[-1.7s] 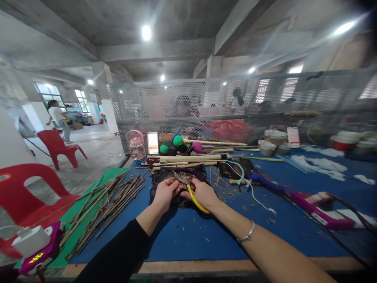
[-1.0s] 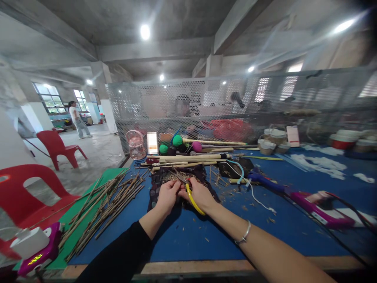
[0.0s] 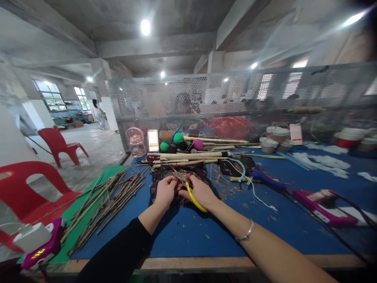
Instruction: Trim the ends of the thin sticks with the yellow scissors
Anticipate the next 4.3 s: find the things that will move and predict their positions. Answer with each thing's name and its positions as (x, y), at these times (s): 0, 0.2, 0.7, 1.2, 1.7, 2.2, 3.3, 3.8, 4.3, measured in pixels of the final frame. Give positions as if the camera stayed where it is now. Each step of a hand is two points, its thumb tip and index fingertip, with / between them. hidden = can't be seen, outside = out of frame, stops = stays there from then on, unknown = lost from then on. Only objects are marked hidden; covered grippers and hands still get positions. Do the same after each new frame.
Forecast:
scissors with yellow and red handles: (188, 187) (188, 188) (189, 186) (190, 186) (189, 187) (189, 188) (193, 182) (195, 179) (196, 179)
left hand: (180, 178)/(180, 181) (179, 176)/(180, 180) (178, 176)/(179, 182) (178, 177)/(180, 184) (176, 176)/(177, 180) (175, 177)/(177, 184) (173, 177)/(170, 184) (133, 174)/(132, 176) (133, 171)/(133, 172)
right hand: (180, 193)/(187, 182) (181, 191)/(189, 186) (181, 189)/(190, 186) (180, 190)/(189, 185) (181, 192)/(187, 182) (180, 191)/(188, 187) (185, 185)/(195, 183) (189, 181)/(196, 184) (189, 181)/(196, 184)

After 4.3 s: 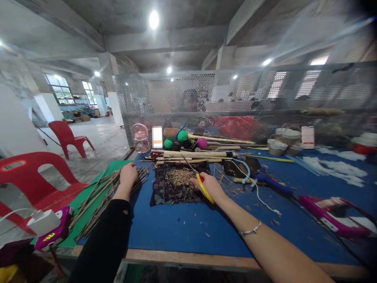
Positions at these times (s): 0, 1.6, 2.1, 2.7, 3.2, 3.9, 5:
scissors with yellow and red handles: (199, 178) (211, 185) (219, 186) stops
long thin brown stick: hidden (139, 159) (173, 164) (185, 175) (188, 175) (193, 183) (190, 181)
left hand: (137, 167)/(137, 167) (138, 159)/(141, 160) (173, 172)/(173, 170) (189, 185)/(189, 186) (178, 170)/(179, 177) (150, 161)/(152, 164) unknown
right hand: (191, 180)/(198, 183) (213, 190)/(219, 184) (185, 170)/(184, 168) (184, 175)/(179, 180) (183, 174)/(180, 170) (193, 165)/(187, 169) (195, 165)/(194, 171)

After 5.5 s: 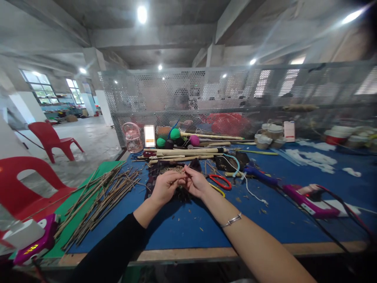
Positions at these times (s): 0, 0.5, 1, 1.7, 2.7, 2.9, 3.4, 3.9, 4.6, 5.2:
scissors with yellow and red handles: (211, 181) (211, 181) (204, 181) (213, 178) (184, 177) stops
long thin brown stick: (183, 178) (177, 184) (170, 183) (171, 182) (179, 188) (181, 190) stops
left hand: (183, 181)/(188, 177) (181, 177)/(179, 168) (175, 175)/(175, 173) (175, 174)/(174, 173) (181, 178)/(177, 175) (181, 178)/(178, 175) (183, 180)/(180, 176) (183, 182)/(180, 178) (182, 181)/(180, 177) (180, 180)/(178, 174)
right hand: (185, 166)/(184, 170) (177, 171)/(178, 177) (206, 190)/(206, 180) (218, 188)/(212, 172) (175, 184)/(179, 169) (175, 185)/(178, 170) (177, 184)/(180, 171) (179, 185)/(181, 172) (176, 186)/(181, 170) (178, 182)/(180, 174)

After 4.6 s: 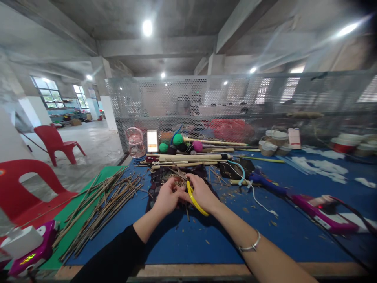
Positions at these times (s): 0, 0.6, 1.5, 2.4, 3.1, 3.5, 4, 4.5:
left hand: (187, 189)/(184, 184) (184, 187)/(182, 181) (183, 184)/(183, 182) (183, 184)/(182, 184) (181, 182)/(183, 186) stops

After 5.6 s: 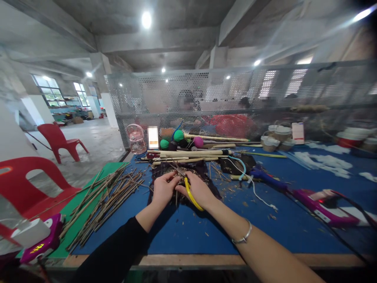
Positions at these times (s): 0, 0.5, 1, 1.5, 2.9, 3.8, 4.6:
left hand: (180, 177)/(179, 173) (179, 175)/(177, 174) (180, 174)/(180, 179) (183, 178)/(181, 179) (179, 175)/(179, 177) (183, 179)/(184, 184) (182, 177)/(182, 182)

